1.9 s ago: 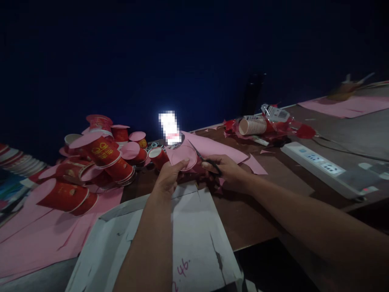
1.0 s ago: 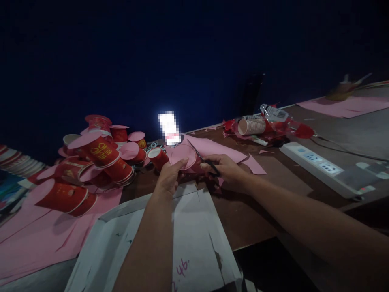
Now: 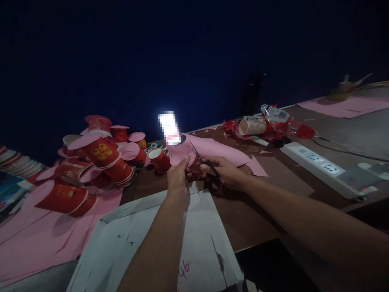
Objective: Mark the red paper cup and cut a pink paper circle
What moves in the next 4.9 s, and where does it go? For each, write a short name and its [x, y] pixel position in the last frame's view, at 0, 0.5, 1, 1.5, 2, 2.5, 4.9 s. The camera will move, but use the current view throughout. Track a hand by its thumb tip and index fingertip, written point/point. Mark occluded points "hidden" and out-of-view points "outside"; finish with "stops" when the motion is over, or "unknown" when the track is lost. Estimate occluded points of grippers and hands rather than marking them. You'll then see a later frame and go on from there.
black-handled scissors: [205, 162] [206, 163] [206, 164] [205, 163] [205, 162] [208, 161] [209, 154]
right hand: [201, 169]/[201, 169] [201, 169]/[201, 169] [201, 169]/[201, 170] [200, 169]/[197, 168] [201, 167]/[200, 168] [203, 163]/[199, 162] [204, 158]/[203, 155]

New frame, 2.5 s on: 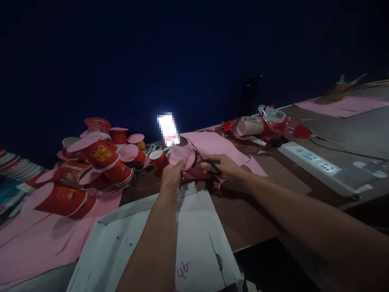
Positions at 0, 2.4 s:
pink paper circle: [182, 157] [181, 149]
right hand: [201, 164]/[198, 163] [202, 159]/[201, 156]

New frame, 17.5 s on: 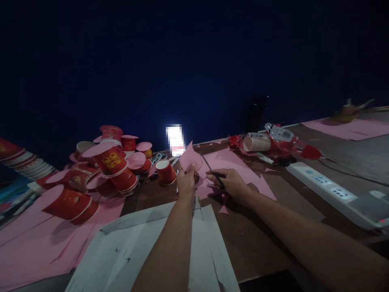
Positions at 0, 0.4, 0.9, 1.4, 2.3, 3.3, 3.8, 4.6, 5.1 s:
left hand: [195, 162]/[193, 171] [196, 163]/[192, 167] [199, 163]/[196, 166] [199, 163]/[197, 167] [200, 164]/[198, 167] [201, 164]/[199, 165] [199, 164]/[198, 166] [201, 164]/[200, 166] [202, 164]/[202, 168]

